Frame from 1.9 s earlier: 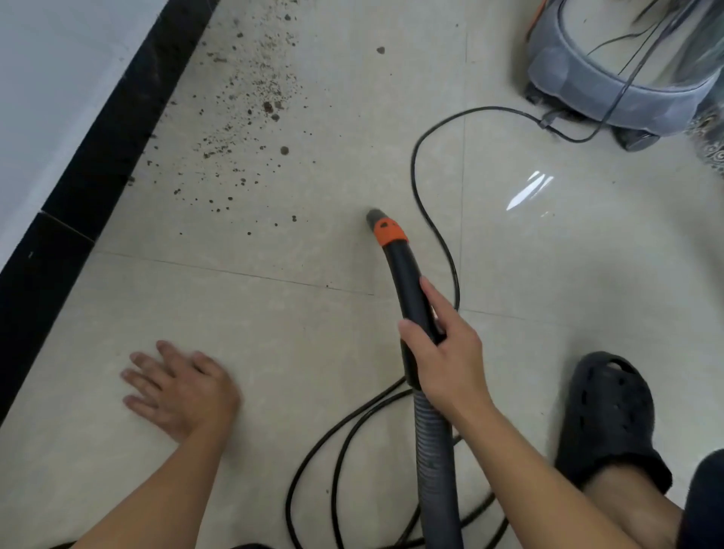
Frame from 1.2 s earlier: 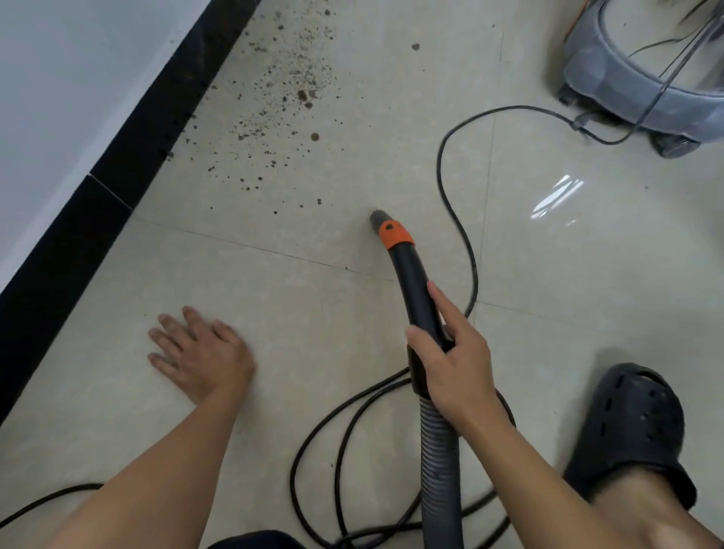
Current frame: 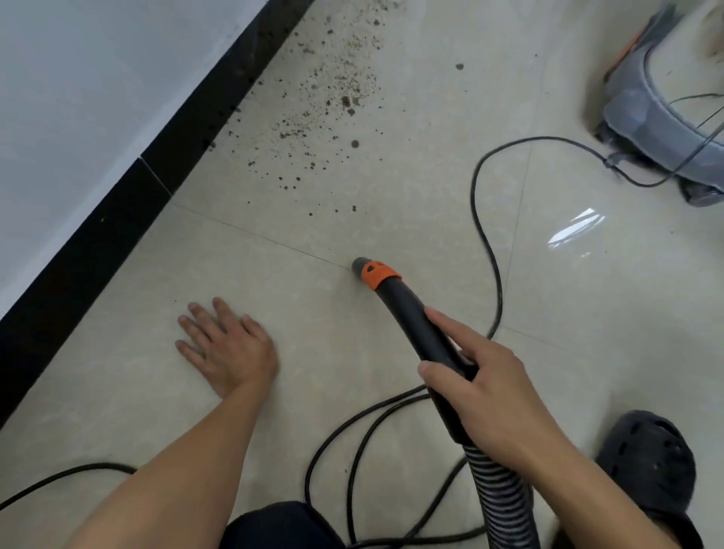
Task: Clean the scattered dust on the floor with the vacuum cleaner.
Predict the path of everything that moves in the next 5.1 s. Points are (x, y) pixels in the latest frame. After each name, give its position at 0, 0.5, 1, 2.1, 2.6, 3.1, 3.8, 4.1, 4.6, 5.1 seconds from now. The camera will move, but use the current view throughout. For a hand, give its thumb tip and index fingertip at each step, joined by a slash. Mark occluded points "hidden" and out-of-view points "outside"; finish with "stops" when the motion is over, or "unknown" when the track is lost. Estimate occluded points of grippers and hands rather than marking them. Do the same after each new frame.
vacuum hose with black and orange handle: (428, 340) (386, 288) (401, 226) (301, 160) (260, 144) (320, 184) (252, 298) (317, 297) (447, 140) (433, 148)
left hand: (242, 324)/(213, 308) (243, 323)/(211, 307) (243, 321)/(211, 305) (244, 317)/(212, 303) (245, 320)/(213, 306) (239, 322)/(210, 309) (208, 379)/(164, 384) (231, 395)/(196, 375) (345, 270)/(316, 266) (314, 237)/(292, 239)
right hand: (421, 364)/(420, 303) (380, 304)/(378, 250) (397, 238)/(393, 195) (297, 170)/(294, 135) (255, 153)/(251, 120) (321, 193)/(305, 153) (257, 311)/(225, 275) (320, 314)/(290, 274) (447, 144)/(443, 124) (430, 159)/(426, 126)

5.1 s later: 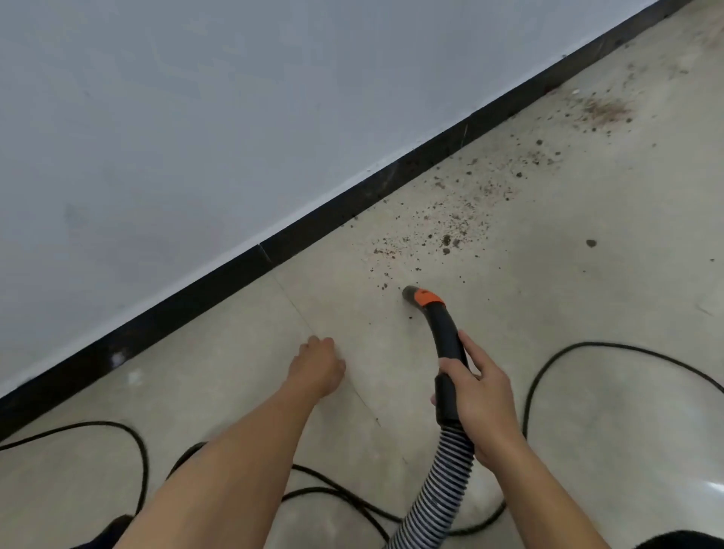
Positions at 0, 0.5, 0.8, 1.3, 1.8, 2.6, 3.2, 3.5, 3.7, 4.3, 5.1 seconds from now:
vacuum hose with black and orange handle: (450, 351) (433, 394) (408, 371) (391, 340) (415, 310) (375, 231) (388, 267) (414, 287) (397, 302) (446, 334) (426, 335)
left hand: (340, 357)/(328, 346) (339, 342)/(316, 317) (337, 342)/(316, 318) (334, 343)/(314, 318) stops
right hand: (440, 362)/(456, 326) (424, 413)/(434, 370) (396, 385)/(409, 346) (380, 352)/(394, 315) (408, 316)/(421, 283) (371, 238)/(376, 215) (382, 272)/(389, 246) (408, 291)/(415, 262) (392, 306)/(399, 274) (441, 340)/(445, 305) (417, 344)/(425, 307)

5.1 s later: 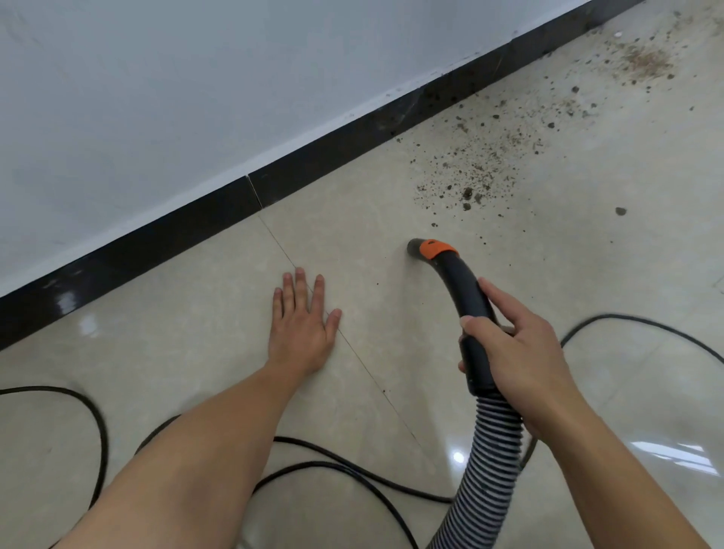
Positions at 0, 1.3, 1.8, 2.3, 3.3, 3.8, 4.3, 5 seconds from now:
vacuum hose with black and orange handle: (474, 308) (391, 301) (486, 283) (487, 234) (470, 261) (476, 206) (445, 137) (494, 229)
left hand: (335, 307)/(314, 273) (325, 311)/(303, 272) (366, 261)/(355, 233) (389, 222)/(373, 198) (391, 222)/(373, 200) stops
right hand: (464, 318)/(473, 272) (380, 311)/(383, 264) (473, 295)/(494, 251) (472, 243)/(500, 206) (452, 271)/(480, 233) (466, 210)/(483, 178) (433, 138)/(449, 115) (480, 237)/(504, 205)

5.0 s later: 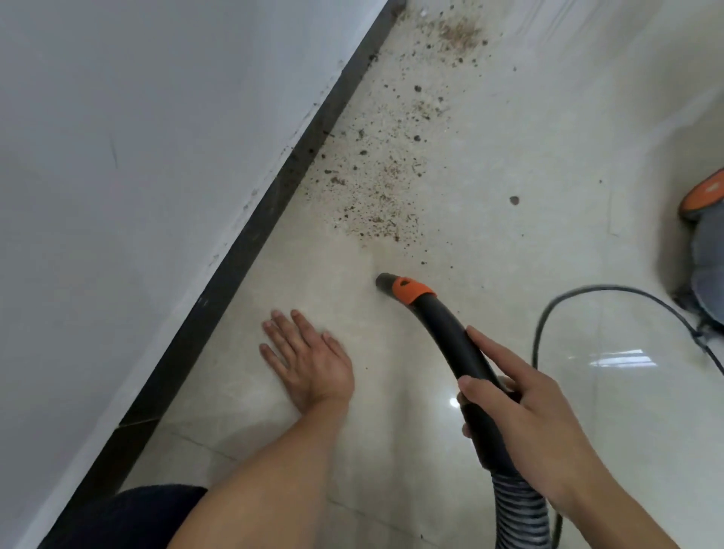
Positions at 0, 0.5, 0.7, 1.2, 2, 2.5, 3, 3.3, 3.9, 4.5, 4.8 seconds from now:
vacuum hose with black and orange handle: (469, 367) (461, 358) (495, 391) (532, 415) (581, 376) (575, 250) (615, 357) (608, 419) (538, 380) (482, 278) (462, 276)
left hand: (325, 339)/(294, 321) (326, 338)/(293, 317) (327, 340)/(297, 318) (342, 337)/(315, 311) (361, 336)/(332, 312) (373, 330)/(341, 312) (374, 333)/(341, 314) (375, 334)/(343, 311) (400, 411)/(389, 362) (414, 444)/(382, 346) (408, 425)/(378, 322)
right hand: (462, 384)/(463, 329) (448, 367)/(458, 315) (481, 404)/(490, 348) (523, 424)/(535, 371) (575, 388)/(594, 347) (566, 260)/(588, 231) (607, 367)/(624, 328) (599, 429)/(615, 385) (535, 391)/(536, 344) (477, 290)/(475, 250) (456, 289)/(457, 250)

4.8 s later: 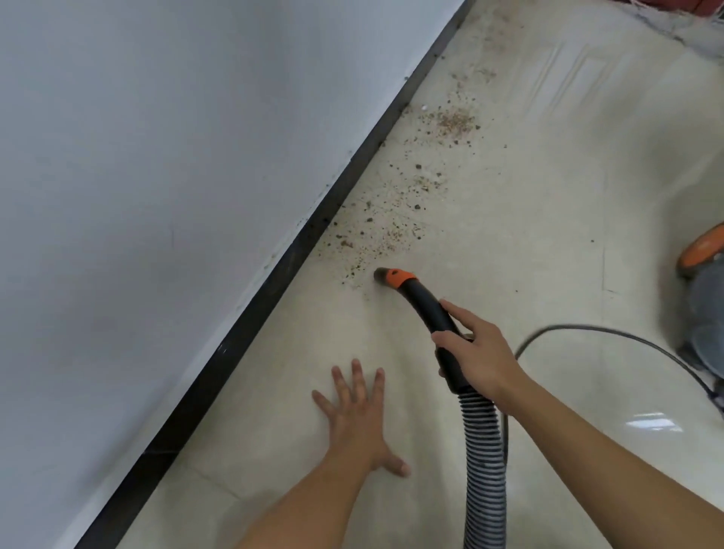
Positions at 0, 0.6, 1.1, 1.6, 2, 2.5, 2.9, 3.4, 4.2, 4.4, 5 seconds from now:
vacuum hose with black and orange handle: (441, 325) (449, 314) (445, 310) (394, 296) (382, 275) (395, 213) (397, 230) (394, 285) (528, 364) (536, 344) (495, 311)
left hand: (403, 472)/(375, 369) (403, 424)/(376, 357) (390, 369)/(361, 342) (381, 373)/(352, 354) (378, 376)/(350, 354) (377, 376)/(349, 354) (377, 374)/(350, 353) (359, 395)/(326, 370) (408, 417)/(361, 360) stops
right hand: (435, 336)/(438, 302) (443, 322)/(440, 290) (439, 317)/(436, 284) (387, 302)/(384, 270) (379, 284)/(375, 253) (397, 220)/(398, 202) (397, 237)/(395, 216) (389, 291)/(385, 264) (525, 367)/(522, 331) (531, 347)/(530, 314) (492, 318)/(478, 289)

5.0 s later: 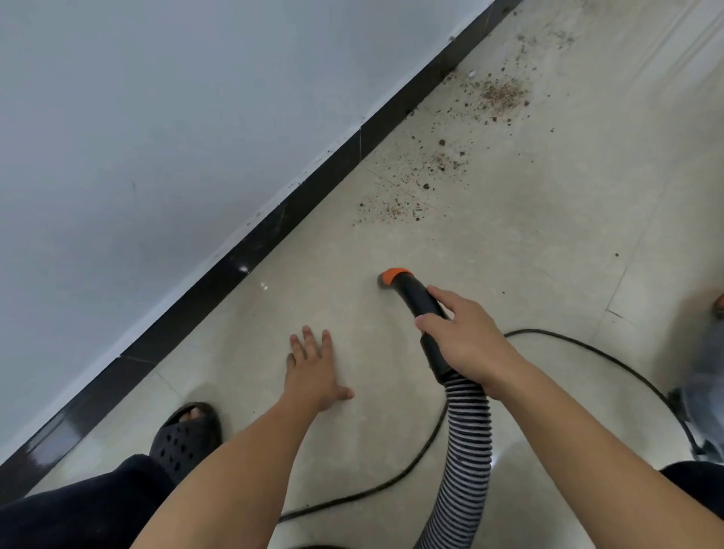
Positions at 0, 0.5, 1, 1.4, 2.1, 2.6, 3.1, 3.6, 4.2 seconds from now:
vacuum hose with black and orange handle: (429, 310) (439, 320) (482, 343) (525, 329) (445, 213) (488, 166) (475, 144) (454, 119) (430, 141)
left hand: (352, 389)/(321, 328) (352, 390)/(321, 328) (360, 380)/(343, 314) (382, 316)/(363, 286) (366, 279)/(350, 256) (360, 279)/(347, 260) stops
right hand: (418, 316)/(423, 285) (429, 327)/(431, 298) (474, 346)/(479, 312) (521, 333)/(532, 304) (437, 220)/(447, 197) (482, 174)/(497, 158) (472, 150)/(483, 137) (451, 125)/(462, 116) (432, 140)/(426, 134)

